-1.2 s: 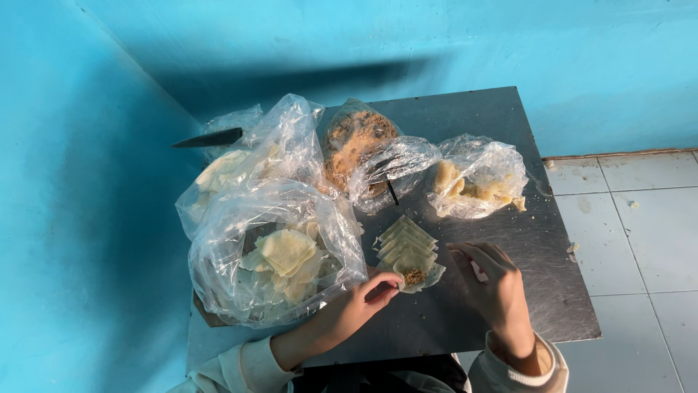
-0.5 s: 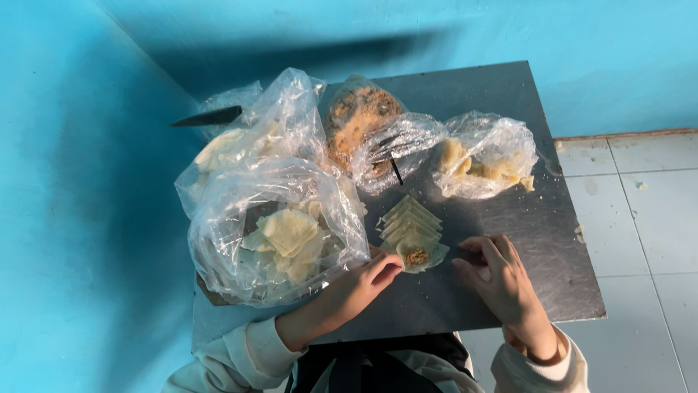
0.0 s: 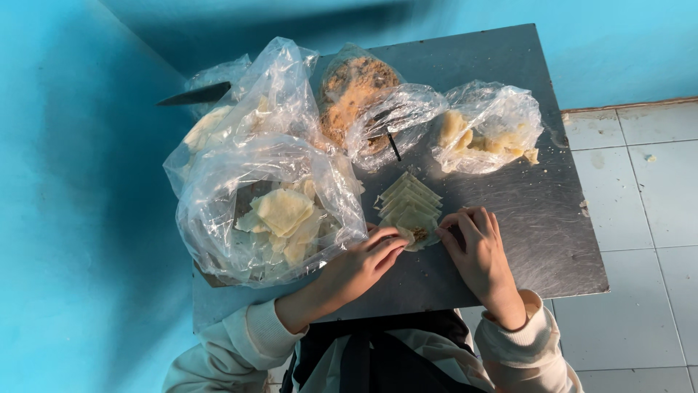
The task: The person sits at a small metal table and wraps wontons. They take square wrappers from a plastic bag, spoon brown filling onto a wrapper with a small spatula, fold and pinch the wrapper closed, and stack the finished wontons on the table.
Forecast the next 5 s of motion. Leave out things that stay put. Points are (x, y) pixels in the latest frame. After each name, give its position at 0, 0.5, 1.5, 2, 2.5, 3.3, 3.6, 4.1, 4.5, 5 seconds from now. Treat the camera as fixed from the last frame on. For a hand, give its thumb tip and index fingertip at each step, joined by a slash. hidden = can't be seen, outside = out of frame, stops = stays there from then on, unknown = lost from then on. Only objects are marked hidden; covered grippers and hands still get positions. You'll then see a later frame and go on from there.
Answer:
left hand: (401, 255)/(405, 242) (397, 257)/(408, 237) (399, 257)/(413, 237) (398, 258)/(412, 237) (400, 259)/(413, 236) (417, 259)/(413, 241) (414, 246)/(409, 240) (414, 239)/(409, 235) (412, 240)/(408, 232) (412, 248)/(409, 233)
right hand: (440, 232)/(447, 221) (429, 239)/(437, 224) (428, 250)/(421, 226) (431, 249)/(428, 229) (454, 261)/(427, 239) (432, 242)/(429, 229) (430, 244)/(427, 229) (426, 239)/(423, 227) (426, 238)/(422, 225) (432, 245)/(422, 229)

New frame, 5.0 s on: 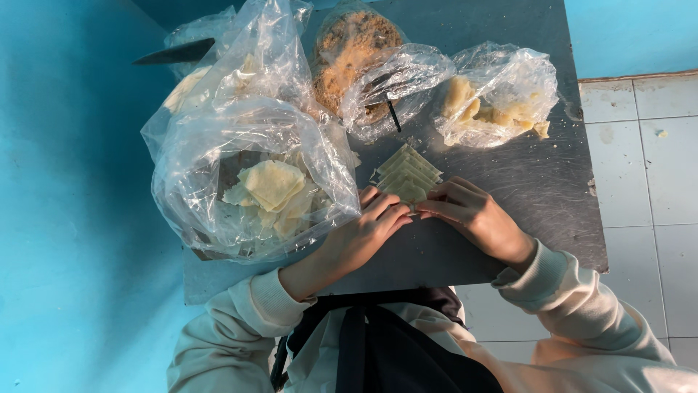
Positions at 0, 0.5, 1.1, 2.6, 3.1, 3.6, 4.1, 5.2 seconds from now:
left hand: (408, 223)/(405, 208) (406, 219)/(403, 209) (388, 219)/(402, 201) (405, 207)/(400, 194) (407, 205)/(401, 194) (405, 204)/(401, 191) stops
right hand: (429, 221)/(419, 204) (433, 221)/(421, 203) (438, 215)/(413, 197) (427, 205)/(420, 192) (425, 204)/(419, 190) (427, 201)/(417, 185) (434, 196)/(418, 181) (427, 202)/(416, 184)

